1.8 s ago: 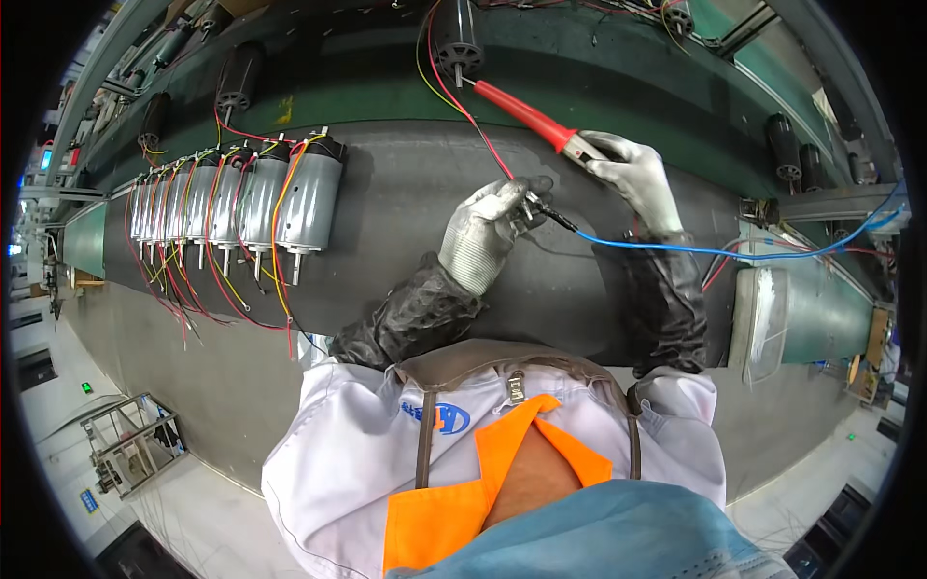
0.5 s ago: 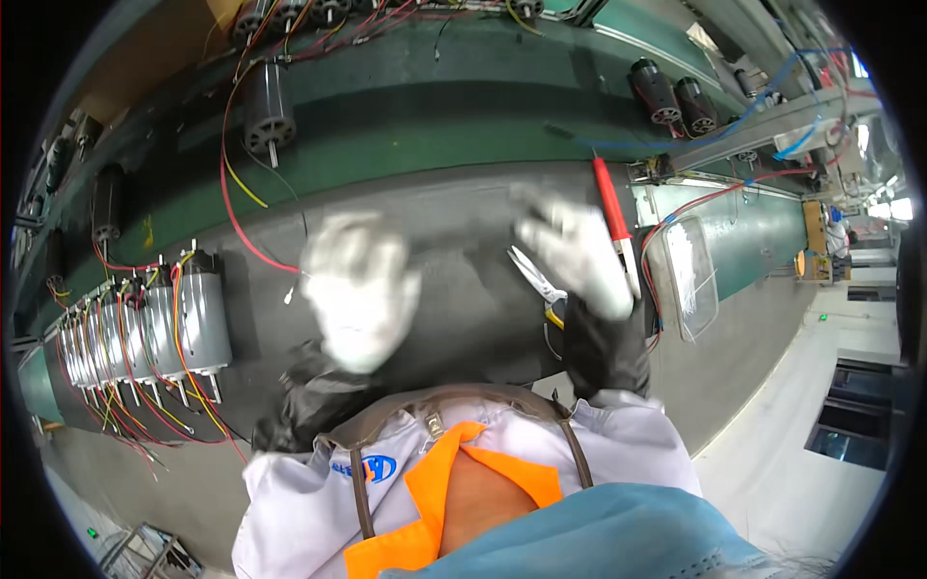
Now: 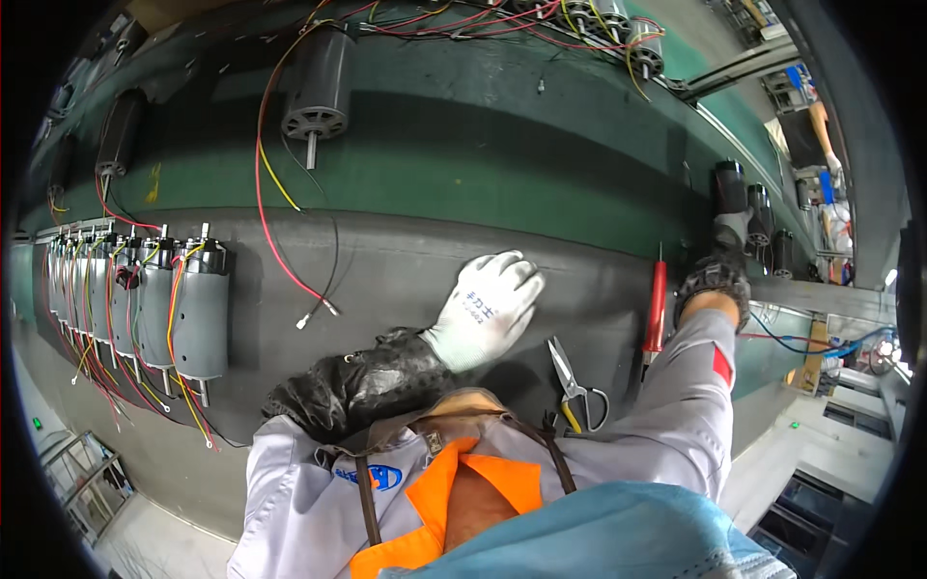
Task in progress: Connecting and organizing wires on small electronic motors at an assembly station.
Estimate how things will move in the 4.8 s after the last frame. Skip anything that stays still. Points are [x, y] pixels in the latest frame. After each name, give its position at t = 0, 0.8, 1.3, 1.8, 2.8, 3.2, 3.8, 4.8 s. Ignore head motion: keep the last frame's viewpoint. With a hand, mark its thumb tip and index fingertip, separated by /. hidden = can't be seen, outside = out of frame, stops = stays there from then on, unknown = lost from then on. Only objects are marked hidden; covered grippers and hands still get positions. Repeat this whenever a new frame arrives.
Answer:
grey motor with colored wires: [729, 190] [495, 353] [416, 471] [430, 465] [443, 425] [454, 439] [466, 514] [423, 517]
white cable tie: hidden hidden hidden hidden hidden hidden [492, 409] [433, 337]
left hand: [529, 309]/[540, 278] [463, 265]/[460, 220] [393, 309]/[399, 280] [444, 290]/[452, 283] [373, 286]/[365, 292] [382, 321]/[374, 311] [412, 374]/[377, 373] [416, 350]/[414, 341]
right hand: [721, 201]/[731, 195] [523, 355]/[542, 300] [472, 359]/[467, 319] [641, 517]/[628, 449] [703, 355]/[702, 343] [693, 336]/[696, 332] [536, 398]/[524, 372] [472, 379]/[453, 356]

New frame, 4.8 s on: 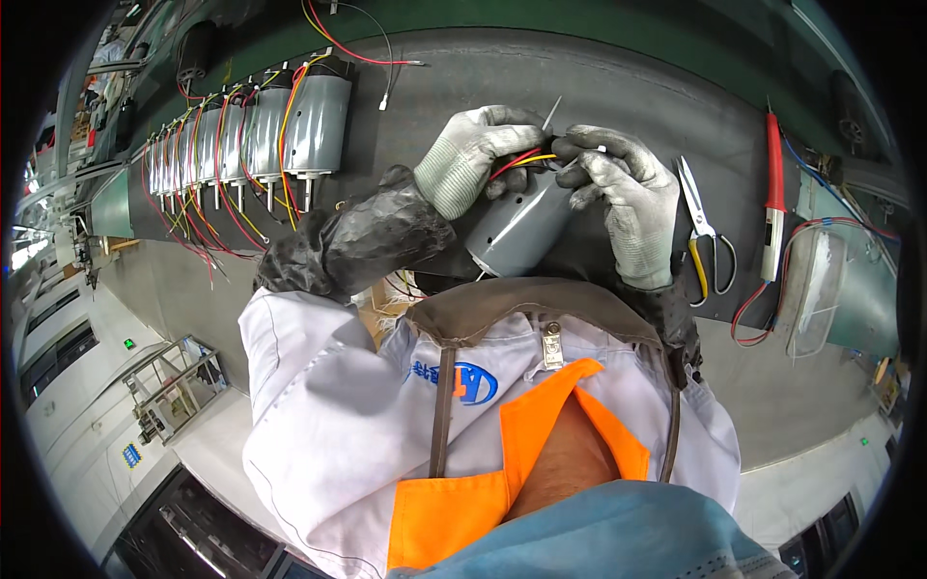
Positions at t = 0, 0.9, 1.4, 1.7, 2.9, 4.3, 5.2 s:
scissors with yellow handle: [702, 232] [702, 232] [702, 232] [702, 232] [702, 232] [638, 231] [675, 209]
grey motor with colored wires: [524, 220] [532, 213] [539, 227] [541, 228] [528, 230] [543, 222] [544, 180]
white cable tie: [555, 116] [534, 120] [593, 147] [602, 153] [605, 192] [610, 116] hidden
left hand: [537, 129]/[536, 136] [529, 134]/[537, 138] [570, 158]/[570, 148] [580, 162]/[582, 154] [557, 188]/[569, 173] [599, 108]/[616, 109] [548, 172]/[536, 116]
right hand: [595, 154]/[575, 134] [589, 216]/[591, 183] [614, 159]/[616, 112] [610, 160]/[607, 116] [642, 165]/[611, 172] [636, 270]/[643, 220] [591, 169]/[581, 181]

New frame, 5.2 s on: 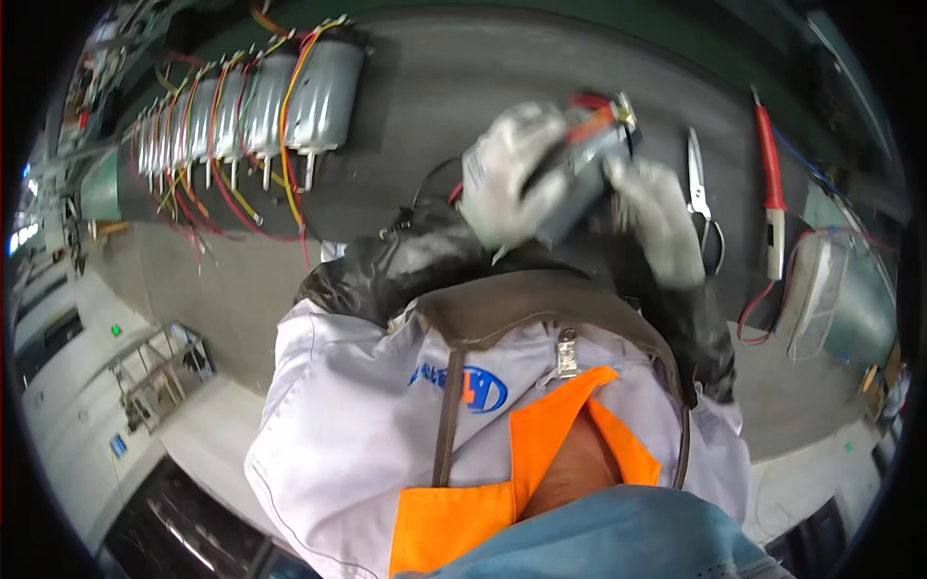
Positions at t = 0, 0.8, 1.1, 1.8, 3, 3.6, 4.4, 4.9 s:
red test probe: [772, 181] [772, 181] [772, 181] [772, 181] [764, 170] [622, 45] [800, 222] [800, 222]
blue test lead with black clip: [818, 181] [837, 202] [787, 313] [775, 310] [760, 229] [792, 233] [841, 326] [796, 166]
grey motor with colored wires: [579, 171] outside stops
grey motor with colored wires: hidden [828, 72] [828, 72] [828, 72] [828, 72] [828, 72] [828, 72] [802, 42]
left hand: [576, 163]/[568, 104] [600, 170]/[613, 182] [621, 122]/[628, 139] [639, 129]/[650, 141] [576, 103]/[614, 113] [566, 111]/[599, 116] [488, 80]/[479, 69] [656, 240]/[687, 225]
right hand: [619, 163]/[605, 174] [714, 168]/[700, 155] [663, 212]/[664, 160] [666, 202]/[681, 139] [757, 236]/[785, 205] [680, 105]/[676, 75] [746, 238]/[737, 187] [784, 91]/[803, 71]

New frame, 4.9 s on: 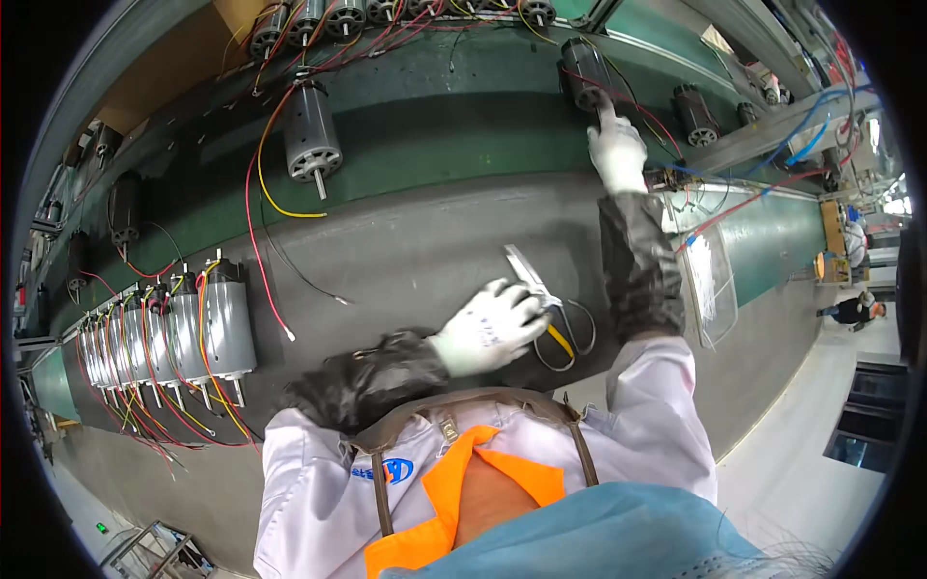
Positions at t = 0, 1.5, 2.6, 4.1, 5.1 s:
grey motor with colored wires: [587, 75] [408, 328] [411, 347] [417, 371] [436, 367]
white cable tie: hidden hidden hidden [397, 329] [455, 281]
left hand: [522, 342]/[542, 316] [388, 268]/[373, 305] [387, 283]/[372, 294] [397, 284]/[379, 331] [437, 297]/[436, 290]
right hand: [591, 132]/[601, 99] [344, 439]/[336, 424] [691, 237]/[695, 230] [432, 350]/[417, 339] [477, 281]/[469, 243]

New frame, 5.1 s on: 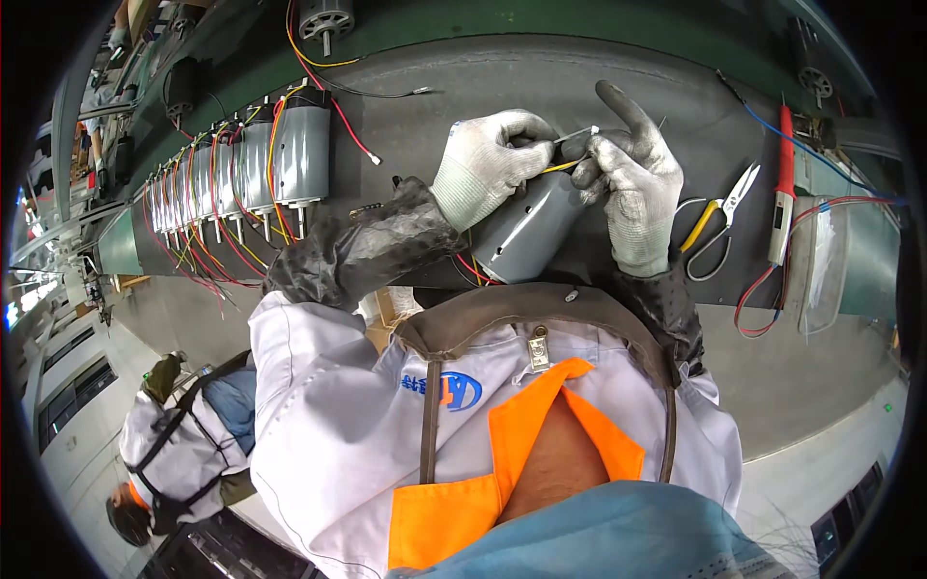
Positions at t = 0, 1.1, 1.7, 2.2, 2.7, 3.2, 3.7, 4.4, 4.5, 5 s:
blue test lead with black clip: [797, 142] [797, 142] [797, 142] [797, 142] [797, 142] [797, 142] [797, 142] [825, 165] [833, 152] [764, 314]
scissors with yellow handle: [723, 211] [723, 211] [723, 211] [723, 211] [725, 266] [659, 232] [692, 211] stops
grey motor with colored wires: [533, 220] [559, 227] [536, 229] [542, 239] [543, 230] [543, 230] [542, 165] outside stops
white cable tie: [575, 135] [613, 143] [598, 164] [639, 122] [591, 106] [550, 110] hidden hidden hidden hidden
left hand: [551, 147]/[550, 141] [581, 187]/[579, 172] [555, 198]/[554, 181] [582, 178]/[585, 145] [595, 81]/[613, 108] [541, 122]/[583, 121] [540, 157]/[519, 101] [523, 130]/[544, 130] [542, 138]/[567, 142] [570, 127]/[600, 141]
right hand: [604, 135]/[600, 97] [647, 124]/[636, 117] [605, 101]/[582, 110] [695, 238]/[726, 215] [696, 288]/[715, 246] [647, 257]/[663, 213] [566, 148]/[567, 145] [800, 169]/[794, 146] [749, 156]/[733, 140] [613, 223]/[615, 160]

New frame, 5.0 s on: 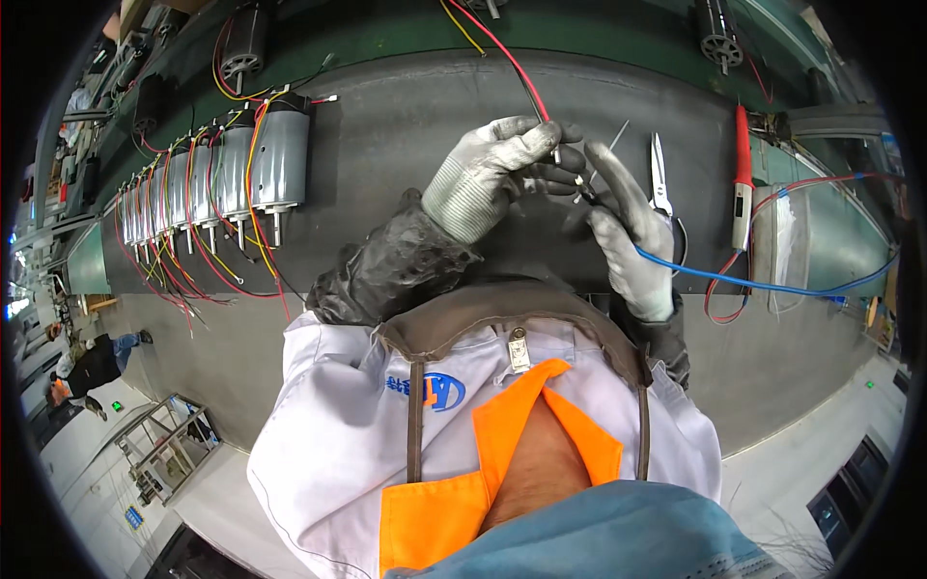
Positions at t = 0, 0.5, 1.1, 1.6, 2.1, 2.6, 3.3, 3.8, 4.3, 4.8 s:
red test probe: [743, 171] [743, 171] [743, 171] [711, 129] [534, 35] [641, 74] [741, 130] stops
blue test lead with black clip: [739, 281] [739, 270] [727, 230] [683, 139] [649, 115] [743, 132] [752, 92] [788, 114] stops
grey motor with colored wires: [718, 33] [718, 33] [718, 33] [718, 33] [718, 33] [718, 33] [718, 33] [675, 1] [489, 127] [453, 185]
left hand: [547, 126]/[573, 140] [561, 114]/[590, 122] [545, 129]/[570, 129] [464, 107]/[491, 99] [460, 105]/[494, 90] [459, 109]/[494, 95] [383, 110]/[372, 110] [600, 185]/[608, 170] [514, 84]/[494, 49] [485, 144]/[491, 107]
right hand: [589, 213]/[588, 157] [595, 190]/[619, 126] [580, 170]/[595, 110] [719, 191]/[739, 167] [615, 88]/[608, 54] [673, 135]/[679, 110] [693, 142]/[690, 114] [673, 35]/[700, 11] [539, 220]/[546, 151] [539, 150]/[542, 94]

